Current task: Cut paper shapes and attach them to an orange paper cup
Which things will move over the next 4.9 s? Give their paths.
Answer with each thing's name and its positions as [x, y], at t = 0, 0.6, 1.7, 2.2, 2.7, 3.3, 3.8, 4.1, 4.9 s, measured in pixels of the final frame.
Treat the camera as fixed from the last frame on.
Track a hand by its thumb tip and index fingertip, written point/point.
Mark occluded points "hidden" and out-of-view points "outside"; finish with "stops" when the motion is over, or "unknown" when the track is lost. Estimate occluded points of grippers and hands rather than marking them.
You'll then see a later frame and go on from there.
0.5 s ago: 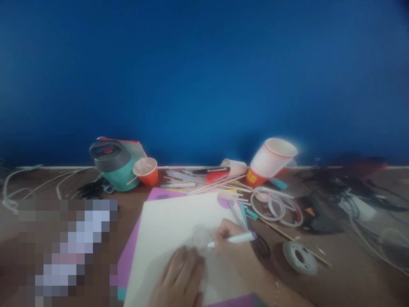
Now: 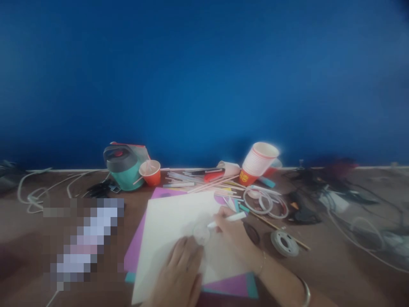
white marker with purple end: [228, 220] [229, 219] [224, 224] [222, 225] [222, 225] [224, 230] stops
right hand: [216, 218]/[221, 224] [215, 209]/[220, 224] [211, 221]/[218, 226] [211, 223]/[217, 229] [210, 222]/[217, 228] [208, 227]/[216, 232] stops

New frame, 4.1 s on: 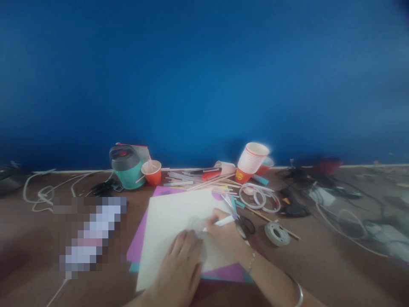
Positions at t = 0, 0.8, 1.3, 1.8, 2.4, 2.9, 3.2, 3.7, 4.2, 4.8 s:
white marker with purple end: [220, 223] [219, 223] [219, 223] [220, 222] [223, 218] [231, 212] [231, 212] [225, 218] stops
right hand: [207, 222]/[216, 227] [207, 223]/[214, 228] [207, 222]/[213, 227] [207, 221]/[214, 226] [212, 216]/[217, 223] [220, 207]/[226, 216] [219, 207]/[225, 217] [210, 215]/[218, 220] [209, 217]/[216, 223] [208, 216]/[215, 224]

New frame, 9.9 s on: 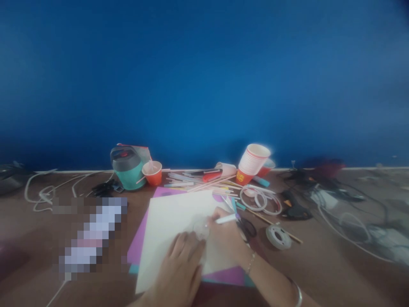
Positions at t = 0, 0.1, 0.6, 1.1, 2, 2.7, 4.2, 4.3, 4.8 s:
white marker with purple end: [223, 220] [223, 220] [224, 221] [246, 205] [223, 246] [221, 221] [198, 227] [200, 234] [181, 230]
teal marker cap: [241, 206] [241, 206] [241, 206] [230, 213] [204, 231] [190, 232] hidden hidden hidden
left hand: [195, 266]/[207, 241] [194, 266]/[207, 241] [194, 266]/[207, 244] [192, 264]/[204, 247] [194, 249]/[200, 245] [186, 235]/[190, 240] [192, 239]/[199, 240] [192, 243]/[198, 242] [183, 239]/[185, 237]
right hand: [209, 219]/[215, 225] [208, 219]/[215, 225] [211, 220]/[216, 226] [236, 199]/[232, 197] [213, 233]/[198, 223] [213, 222]/[216, 226] [194, 197]/[186, 199] [184, 189]/[180, 193] [178, 184]/[175, 181]

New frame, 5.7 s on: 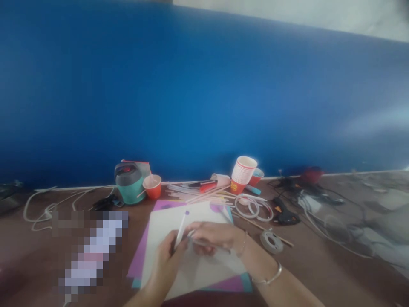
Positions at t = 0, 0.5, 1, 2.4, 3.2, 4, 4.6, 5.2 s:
white marker with purple end: [181, 229] [175, 227] [209, 266] [218, 275] [218, 277] [215, 267] stops
white marker with green end: [203, 242] [222, 230] [228, 226] [221, 230] stops
left hand: [188, 237]/[187, 236] [185, 234]/[184, 233] [199, 273]/[206, 270] [198, 281]/[209, 277] [197, 274]/[209, 267] [195, 273]/[207, 255] stops
right hand: [194, 242]/[182, 238] [215, 226]/[204, 219] [210, 221]/[210, 230] [208, 231]/[215, 235] stops

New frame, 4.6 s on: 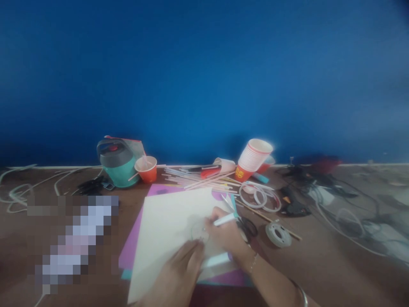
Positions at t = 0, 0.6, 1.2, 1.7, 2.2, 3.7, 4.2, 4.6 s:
right hand: [207, 220]/[215, 226] [208, 220]/[215, 225] [208, 221]/[216, 226] [208, 220]/[215, 226] [208, 220]/[215, 226] [202, 222]/[208, 229] stops

